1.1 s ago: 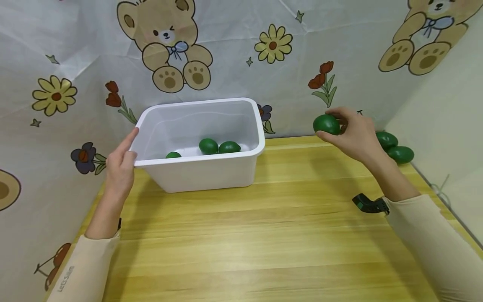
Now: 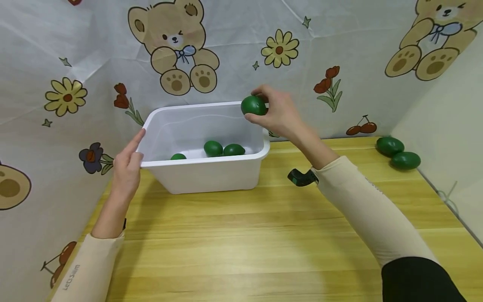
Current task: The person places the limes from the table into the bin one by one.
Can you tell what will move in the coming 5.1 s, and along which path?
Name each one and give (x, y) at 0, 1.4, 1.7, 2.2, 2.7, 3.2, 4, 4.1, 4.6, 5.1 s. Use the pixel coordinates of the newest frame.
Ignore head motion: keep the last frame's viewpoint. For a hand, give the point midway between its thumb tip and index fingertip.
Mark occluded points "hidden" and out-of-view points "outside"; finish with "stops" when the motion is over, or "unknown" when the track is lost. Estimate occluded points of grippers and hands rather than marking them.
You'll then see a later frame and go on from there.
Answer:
green lime: (254, 106) (234, 146) stops
green lime: (406, 160) (406, 160) (406, 160) (406, 160) (407, 159) (398, 165) (362, 131) (354, 127) (306, 111) (261, 105)
right hand: (255, 105) (345, 134) (364, 139) (395, 143) (411, 152) (404, 163) (361, 129) (353, 125) (305, 109) (260, 104)

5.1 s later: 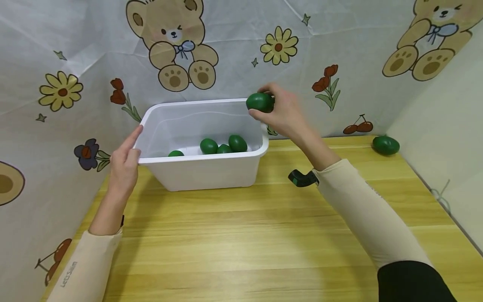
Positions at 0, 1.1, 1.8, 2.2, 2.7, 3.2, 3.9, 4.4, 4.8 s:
green lime: (260, 102) (246, 144) stops
green lime: (386, 145) (386, 145) (386, 145) (385, 144) (384, 142) (376, 147) (343, 120) (295, 104) (258, 102)
right hand: (259, 102) (295, 114) (346, 125) (371, 128) (389, 139) (382, 143) (345, 117) (295, 103) (258, 101)

